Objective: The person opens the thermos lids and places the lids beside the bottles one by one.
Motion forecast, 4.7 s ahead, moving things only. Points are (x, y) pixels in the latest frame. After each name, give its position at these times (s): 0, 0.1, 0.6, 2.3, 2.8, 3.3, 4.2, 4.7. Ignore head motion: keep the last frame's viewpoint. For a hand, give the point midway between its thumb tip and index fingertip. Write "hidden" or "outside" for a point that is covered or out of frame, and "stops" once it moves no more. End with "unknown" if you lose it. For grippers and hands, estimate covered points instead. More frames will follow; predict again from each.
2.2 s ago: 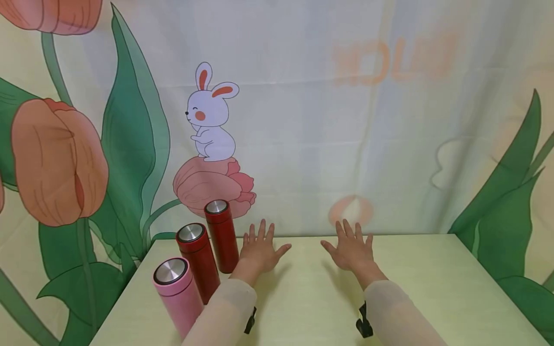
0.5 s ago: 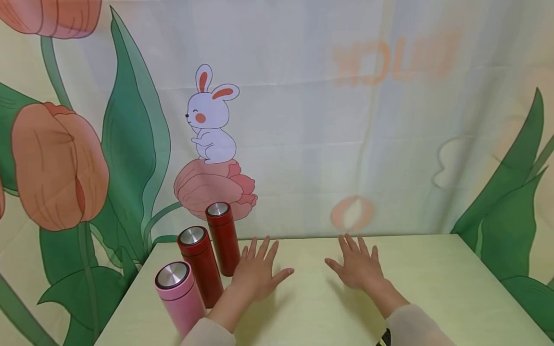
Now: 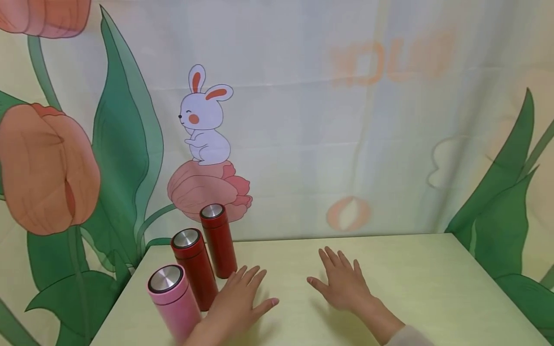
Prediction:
pink thermos with steel-topped lid: (177, 308) (177, 308) (177, 308) (177, 308) (177, 308) (178, 308) (209, 300) (234, 285)
left hand: (267, 274) (266, 277) (257, 297) unknown
right hand: (305, 253) (302, 256) (280, 274) (211, 310) (207, 308) (208, 310) (225, 288) (243, 275)

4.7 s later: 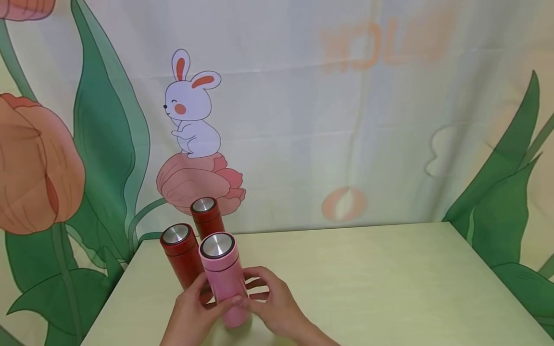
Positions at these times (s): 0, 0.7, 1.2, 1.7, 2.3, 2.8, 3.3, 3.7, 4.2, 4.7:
pink thermos with steel-topped lid: (227, 282) (253, 269) (273, 266) (287, 264) (302, 263) (308, 263) (310, 265) (310, 267) stops
left hand: (233, 266) (254, 258) (271, 254) (283, 252) (296, 250) (301, 250) (302, 252) (302, 253) stops
right hand: (237, 271) (259, 262) (274, 260) (287, 259) (301, 257) (306, 257) (307, 258) stops

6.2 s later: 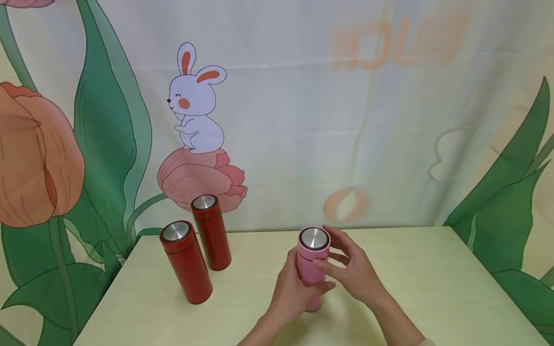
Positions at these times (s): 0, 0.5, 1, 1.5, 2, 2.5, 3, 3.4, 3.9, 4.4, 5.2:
right hand: (308, 236) (302, 232) (297, 234) (298, 234) (298, 235) (299, 235) (298, 235) (301, 231) (296, 234) stops

